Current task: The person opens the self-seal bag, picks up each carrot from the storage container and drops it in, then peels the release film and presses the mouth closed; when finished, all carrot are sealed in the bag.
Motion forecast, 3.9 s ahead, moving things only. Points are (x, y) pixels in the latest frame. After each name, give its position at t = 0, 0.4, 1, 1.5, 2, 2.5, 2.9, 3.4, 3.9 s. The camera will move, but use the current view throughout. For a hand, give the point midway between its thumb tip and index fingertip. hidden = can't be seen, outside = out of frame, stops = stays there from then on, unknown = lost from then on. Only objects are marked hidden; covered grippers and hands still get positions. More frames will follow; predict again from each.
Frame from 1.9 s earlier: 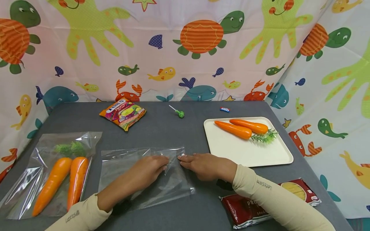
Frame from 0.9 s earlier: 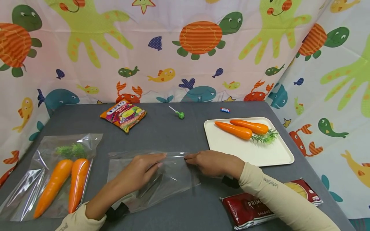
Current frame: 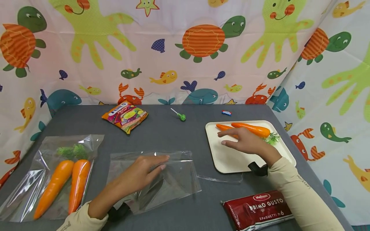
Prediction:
orange toy carrot with green top: (225, 129) (225, 129) (237, 132) (237, 132) (235, 133) (231, 135) (226, 141) (220, 151) (207, 159)
right hand: (221, 140) (239, 128) (250, 131) (249, 135) (246, 136) (243, 138) (239, 142) (233, 149) (221, 156)

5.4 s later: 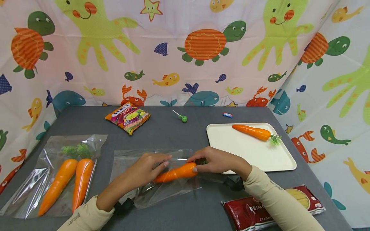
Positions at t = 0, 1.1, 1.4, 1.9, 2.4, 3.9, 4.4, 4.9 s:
orange toy carrot with green top: (254, 132) (254, 132) (254, 132) (254, 132) (254, 132) (252, 131) (251, 133) (244, 135)
right hand: (191, 166) (192, 165) (202, 154) (220, 143) (239, 132) (263, 132) (260, 135) (253, 137)

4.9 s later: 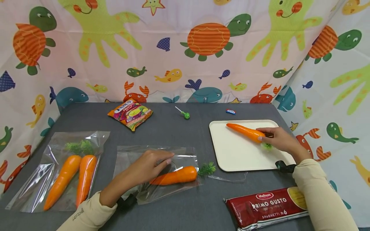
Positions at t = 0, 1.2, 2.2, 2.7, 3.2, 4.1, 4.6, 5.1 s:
orange toy carrot with green top: (248, 133) (222, 147) (205, 155) (197, 158) (187, 162) (179, 165) stops
right hand: (257, 135) (233, 146) (216, 153) (207, 156) (198, 158) (192, 159) (207, 157) (209, 178)

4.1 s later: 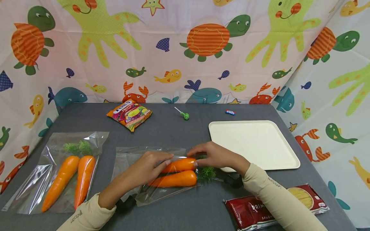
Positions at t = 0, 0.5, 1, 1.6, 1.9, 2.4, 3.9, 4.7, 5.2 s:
clear self-seal plastic bag: (156, 176) (155, 175) (155, 176) (154, 176) (154, 175) (153, 173) (158, 172) (166, 163) (178, 153)
orange toy carrot with green top: (176, 180) (176, 180) (176, 180) (176, 180) (176, 180) (175, 178) (175, 176) (178, 168) (192, 157)
orange toy carrot with green top: (179, 166) (179, 164) (179, 164) (179, 164) (179, 164) (180, 163) (177, 160) (173, 156) (180, 150)
left hand: (175, 158) (176, 159) (175, 159) (175, 158) (175, 157) (179, 158) (183, 137) (169, 121) (164, 117)
right hand: (192, 160) (206, 158) (208, 179) (203, 187) (201, 187) (197, 184) (197, 186) (206, 163) (215, 147)

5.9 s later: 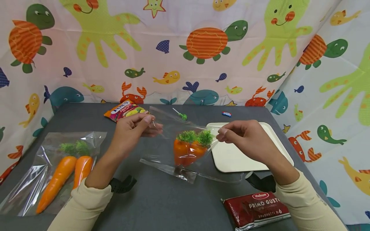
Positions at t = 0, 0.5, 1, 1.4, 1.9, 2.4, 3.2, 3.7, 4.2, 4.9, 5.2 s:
orange toy carrot with green top: (196, 151) (196, 154) (192, 156) (191, 156) (193, 157) (193, 159) (195, 158) (195, 158) (195, 158) (194, 159) (195, 166)
orange toy carrot with green top: (182, 149) (182, 153) (178, 155) (176, 155) (180, 157) (181, 158) (184, 157) (183, 158) (183, 157) (183, 158) (184, 163)
thin translucent release film strip: (184, 121) (186, 114) (188, 110) (194, 107) (197, 108) (193, 105) (197, 115) (197, 115) (196, 116) (196, 123) (199, 126)
left hand: (157, 119) (153, 119) (153, 119) (158, 119) (173, 119) (181, 119) (185, 121) (185, 123) (186, 124) (187, 125) (190, 126)
right hand: (220, 134) (226, 127) (226, 126) (230, 123) (221, 111) (196, 116) (191, 114) (189, 117) (191, 117) (194, 118) (197, 116)

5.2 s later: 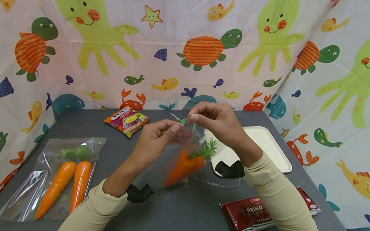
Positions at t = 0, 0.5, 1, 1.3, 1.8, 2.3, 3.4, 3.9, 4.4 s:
clear self-seal plastic bag: (180, 154) (181, 154) (183, 153) (184, 152) (182, 150) (179, 147) (176, 146) (175, 145) (173, 144)
orange toy carrot with green top: (190, 168) (190, 168) (191, 168) (191, 168) (189, 166) (183, 164) (176, 165) (175, 164) (172, 162)
orange toy carrot with green top: (179, 165) (179, 166) (179, 166) (179, 166) (176, 165) (169, 161) (163, 161) (162, 159) (160, 158)
thin translucent release film strip: (193, 128) (195, 126) (201, 122) (202, 122) (204, 118) (203, 119) (208, 118) (213, 119) (221, 120)
left hand: (184, 129) (186, 130) (182, 130) (179, 128) (171, 126) (161, 123) (150, 120) (149, 120) (146, 118)
right hand: (192, 119) (195, 116) (207, 104) (209, 105) (217, 102) (223, 101) (237, 102) (242, 106) (252, 109)

